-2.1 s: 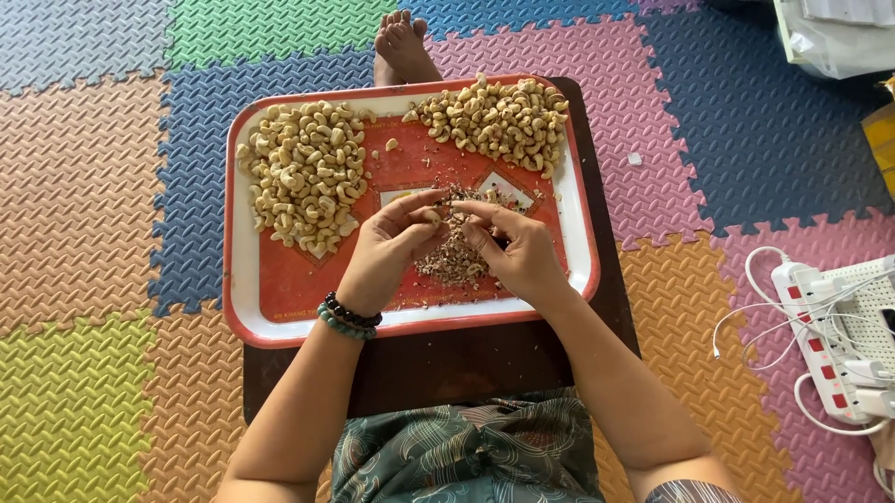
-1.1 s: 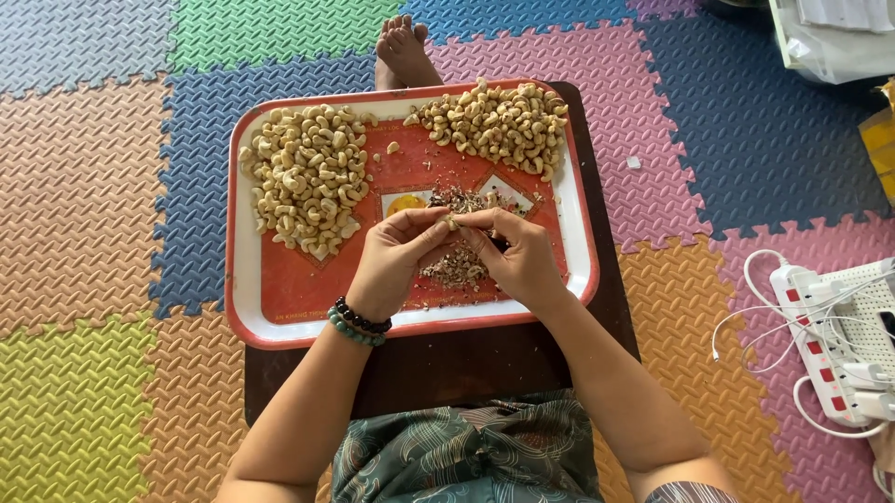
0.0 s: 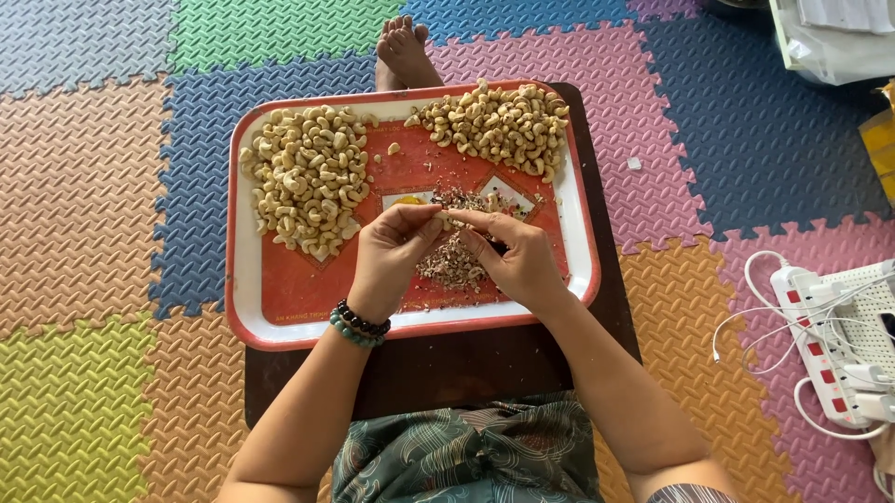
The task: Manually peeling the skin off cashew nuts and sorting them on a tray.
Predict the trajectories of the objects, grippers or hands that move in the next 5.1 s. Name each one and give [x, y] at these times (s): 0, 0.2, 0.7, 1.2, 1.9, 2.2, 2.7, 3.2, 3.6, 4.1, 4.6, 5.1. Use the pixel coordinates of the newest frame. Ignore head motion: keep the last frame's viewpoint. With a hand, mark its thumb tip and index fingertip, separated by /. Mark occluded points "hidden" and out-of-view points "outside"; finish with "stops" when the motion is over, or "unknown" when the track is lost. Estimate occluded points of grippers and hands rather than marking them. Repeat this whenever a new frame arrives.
small dark peeling knife: [498, 245] [497, 246] [499, 243] [494, 245] [505, 244] [508, 241] [496, 245] [494, 248] [504, 246] [504, 239] [498, 243] [547, 217]
cashew nut: [443, 221] [442, 221] [445, 223] [438, 213] [443, 224] [439, 232] [444, 219] [443, 225] [445, 226] [435, 209] [444, 215] [394, 189]
left hand: [437, 222]/[437, 207] [439, 222]/[438, 206] [431, 220]/[437, 214] [434, 217]/[432, 199] [434, 221]/[435, 210] [429, 225]/[437, 217] [437, 225]/[439, 210] [430, 221]/[441, 213] [442, 235]/[441, 216] [428, 214]/[434, 192] [429, 213]/[436, 207] [390, 185]/[388, 171]
right hand: [456, 231]/[449, 211] [456, 231]/[446, 211] [462, 231]/[447, 215] [453, 226]/[444, 206] [457, 232]/[444, 221] [463, 237]/[446, 222] [459, 231]/[447, 216] [456, 231]/[446, 216] [462, 230]/[447, 223] [469, 218]/[452, 195] [460, 227]/[449, 207] [517, 189]/[507, 173]

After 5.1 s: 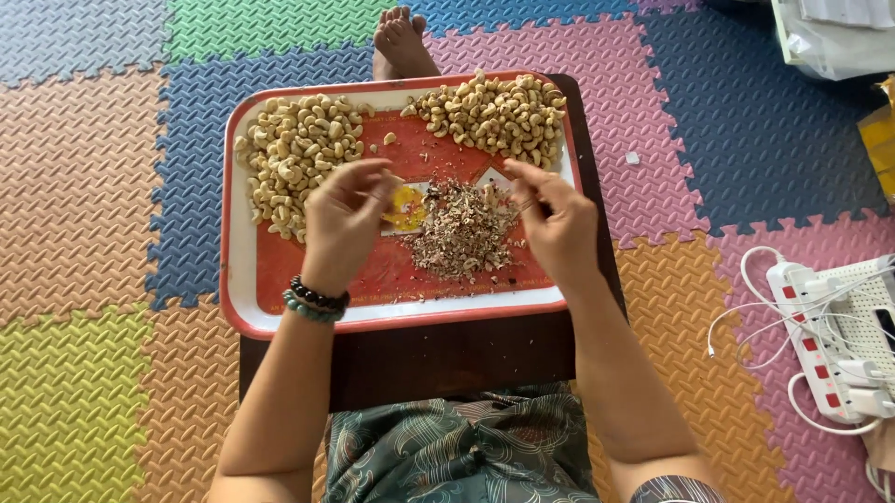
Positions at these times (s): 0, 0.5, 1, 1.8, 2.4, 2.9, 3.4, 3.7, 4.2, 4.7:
small dark peeling knife: [545, 211] [555, 201] [516, 220] [505, 231] [504, 231] [503, 230] [504, 234] [509, 238] [500, 235] [504, 230]
cashew nut: hidden hidden [466, 183] [461, 205] stops
left hand: [389, 178]/[387, 163] [479, 182]/[493, 169] [460, 182]/[459, 166] [459, 217]/[457, 191] [450, 215]/[453, 194] [450, 215]/[453, 192] [453, 218]/[455, 197] [455, 221]/[453, 198] [459, 221]/[455, 198] [462, 217]/[456, 191]
right hand: [516, 182]/[506, 166] [525, 176]/[521, 158] [477, 201]/[471, 175] [463, 217]/[458, 198] [463, 218]/[454, 196] [464, 218]/[459, 194] [466, 218]/[460, 200] [465, 219]/[452, 206] [460, 217]/[452, 201] [467, 213]/[461, 200]

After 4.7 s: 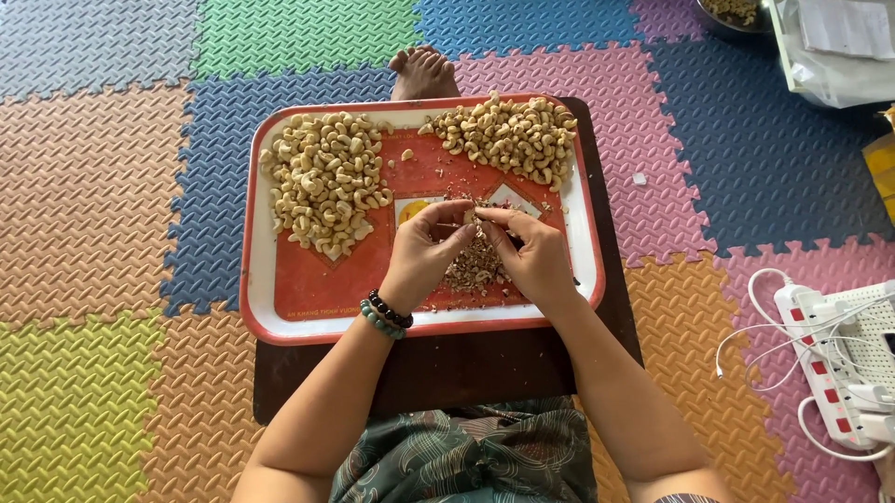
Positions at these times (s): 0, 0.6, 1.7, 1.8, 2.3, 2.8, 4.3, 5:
small dark peeling knife: [515, 240] [530, 231] [514, 241] [514, 244] [518, 249] [514, 248] stops
left hand: [474, 228]/[467, 202] [407, 159]/[411, 163] [465, 223]/[462, 199] [466, 226]/[462, 204] [469, 230]/[466, 214] [467, 227]/[465, 214] [464, 223]/[460, 202] [463, 228]/[458, 207]
right hand: [479, 224]/[474, 211] [500, 210]/[492, 199] [485, 229]/[478, 203] [482, 231]/[475, 204] [482, 226]/[473, 212] [477, 228]/[470, 212] [478, 225]/[472, 207] [466, 231]/[459, 213]

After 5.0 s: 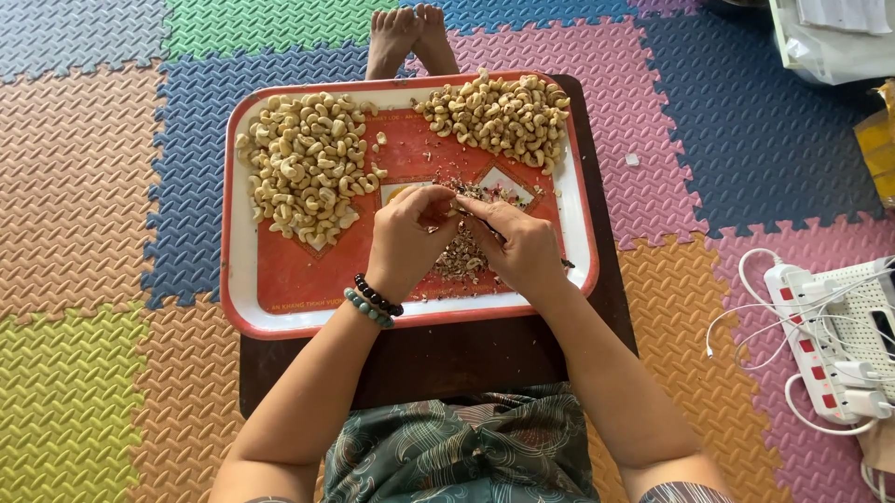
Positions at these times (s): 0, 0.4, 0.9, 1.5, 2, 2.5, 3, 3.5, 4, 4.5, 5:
small dark peeling knife: [503, 235] [518, 228] [507, 228] [514, 225] [531, 218] [523, 217] [506, 236] stops
cashew nut: hidden hidden hidden hidden hidden [454, 185] [460, 208] stops
left hand: [458, 215]/[451, 192] [459, 218]/[451, 198] [459, 211]/[454, 193] [383, 164]/[391, 150] [418, 122]/[413, 112] [446, 186]/[452, 174] [456, 224]/[455, 191] [455, 223]/[460, 205] [453, 220]/[457, 197] [458, 223]/[455, 192] [456, 225]/[455, 199]
right hand: [460, 217]/[453, 199] [474, 216]/[457, 198] [471, 208]/[462, 193] [484, 207]/[471, 192] [504, 195]/[492, 176] [493, 198]/[484, 174] [468, 221]/[462, 197] [468, 220]/[460, 209] [473, 222]/[463, 201] [468, 228]/[464, 198] [463, 225]/[459, 198]

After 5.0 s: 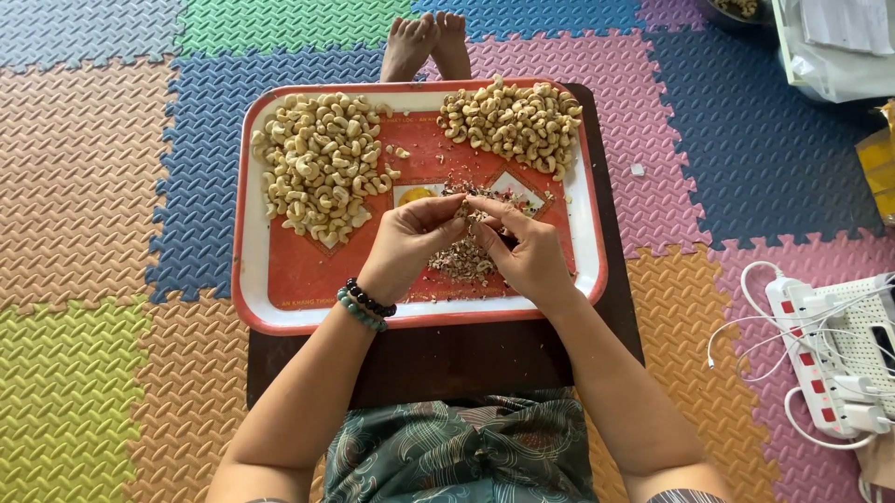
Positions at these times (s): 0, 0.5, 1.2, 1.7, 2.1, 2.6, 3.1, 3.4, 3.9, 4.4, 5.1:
left hand: [460, 225]/[460, 200] [462, 218]/[465, 201] [456, 218]/[462, 204] [450, 213]/[459, 204] [450, 214]/[458, 203] [462, 222]/[459, 200] [467, 232]/[457, 200] [467, 231]/[458, 201] [451, 210]/[460, 199] [449, 206]/[450, 182] [459, 220]/[454, 186]

